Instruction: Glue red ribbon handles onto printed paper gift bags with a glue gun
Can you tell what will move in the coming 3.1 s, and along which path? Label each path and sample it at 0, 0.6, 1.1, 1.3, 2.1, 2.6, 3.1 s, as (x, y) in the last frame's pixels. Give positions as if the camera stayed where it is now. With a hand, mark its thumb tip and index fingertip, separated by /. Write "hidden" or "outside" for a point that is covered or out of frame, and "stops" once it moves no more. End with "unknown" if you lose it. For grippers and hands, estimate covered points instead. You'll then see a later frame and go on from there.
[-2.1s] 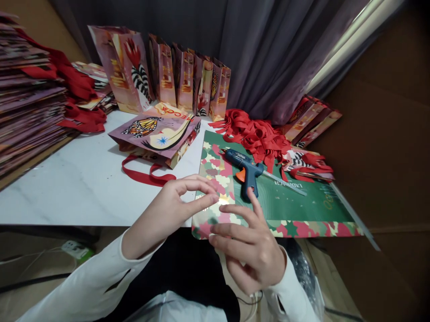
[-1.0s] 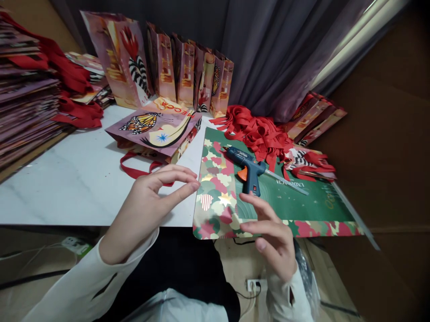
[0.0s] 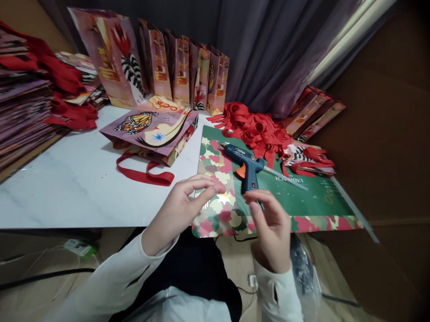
left hand: (220, 185)/(225, 193) (223, 200)/(232, 209) (201, 185)/(225, 196) (207, 189)/(231, 202) (202, 191)/(229, 198) (182, 175)/(212, 177) (159, 167)/(169, 163)
right hand: (254, 203)/(249, 197) (234, 203)/(230, 205) (267, 212)/(261, 217) (251, 211)/(248, 207) (242, 207)/(239, 210) (293, 217)/(283, 224) (315, 245)/(308, 246)

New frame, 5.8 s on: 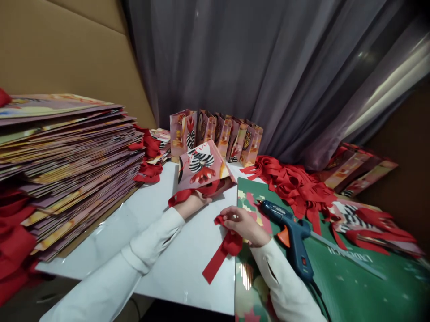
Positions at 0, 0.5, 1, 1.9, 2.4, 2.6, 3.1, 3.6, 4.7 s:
printed paper gift bag: (204, 170) (203, 167) (205, 166) (210, 166) (210, 166) (211, 166) (214, 168) (214, 167) (218, 167)
red ribbon strip: (230, 243) (232, 254) (229, 259) (233, 253) stops
right hand: (226, 223)/(223, 215) (220, 209)/(223, 204) (212, 213)/(220, 210) (215, 201)/(213, 206) (217, 202)/(215, 207) (218, 200)/(217, 206) (217, 201)/(217, 204) (220, 198)/(219, 204) (220, 202)/(223, 208)

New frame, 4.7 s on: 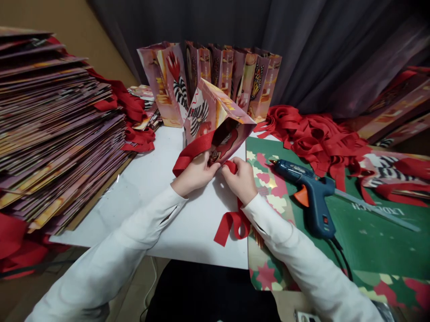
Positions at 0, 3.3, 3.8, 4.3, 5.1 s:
printed paper gift bag: (216, 122) (201, 122) (200, 121) (199, 119) (197, 116)
red ribbon strip: (243, 218) (238, 194) (225, 176) (237, 204) (239, 210)
left hand: (217, 163)/(216, 151) (210, 156)/(209, 144) (212, 156)/(209, 147) unknown

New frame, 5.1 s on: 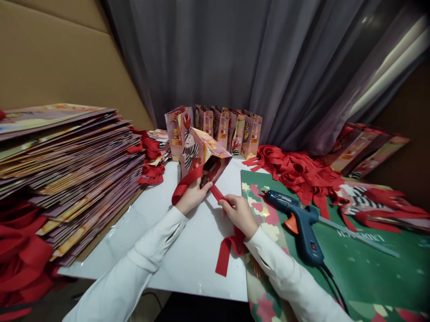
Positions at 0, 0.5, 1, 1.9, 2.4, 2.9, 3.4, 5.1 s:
printed paper gift bag: (203, 157) (200, 155) (201, 162) (201, 169) (203, 169) (204, 169) (205, 170) (216, 181)
red ribbon strip: (238, 238) (254, 232) (286, 224) (230, 213) (229, 215) (230, 214) (228, 214) (233, 228)
left hand: (211, 181)/(209, 173) (207, 178)/(205, 169) (210, 184)/(211, 186) (217, 193)/(217, 187) (217, 191)/(214, 184) (218, 192)/(213, 184) (220, 191)/(217, 186) (211, 208)/(215, 200)
right hand: (220, 201)/(223, 212) (277, 264)/(287, 297) (373, 253)/(373, 255) (221, 193)/(226, 194) (221, 193)/(224, 199) (224, 191)/(224, 199) (224, 192)/(224, 197) (230, 196)/(225, 181)

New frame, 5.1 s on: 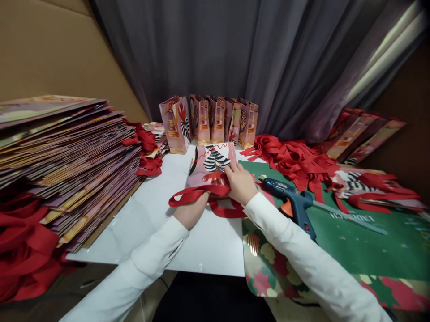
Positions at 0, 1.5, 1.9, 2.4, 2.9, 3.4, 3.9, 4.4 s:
red ribbon strip: (230, 214) (239, 218) (238, 225) (244, 216) (238, 239) (246, 241) stops
blue hot glue gun: (292, 196) (292, 196) (292, 196) (292, 196) (292, 196) (292, 196) (295, 195) (281, 197)
left hand: (209, 196)/(213, 189) (202, 213)/(218, 202) (201, 213)/(218, 202) (201, 213)/(218, 202) (197, 217)/(220, 200) (196, 217)/(218, 202) stops
right hand: (227, 184)/(222, 170) (251, 226)/(243, 222) (225, 236)/(224, 223) (211, 246)/(213, 216) (230, 223)/(230, 204) (286, 204)/(299, 207) (292, 215)/(298, 211) (277, 226)/(282, 225)

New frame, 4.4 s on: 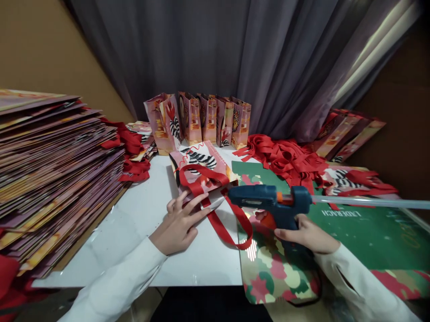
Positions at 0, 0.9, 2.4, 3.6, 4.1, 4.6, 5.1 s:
blue hot glue gun: (277, 200) (228, 197) (242, 193) (250, 199) (243, 193) (229, 193) (234, 191)
left hand: (189, 224)/(211, 210) (188, 226)/(207, 214) (190, 230)/(212, 213) (195, 236)/(210, 218) (190, 238)/(212, 217) stops
right hand: (273, 230)/(278, 228) (241, 215)/(232, 206) (259, 208)/(254, 206) (269, 215)/(261, 218) (245, 210)/(242, 199) (235, 210)/(232, 201) (241, 208)/(240, 199)

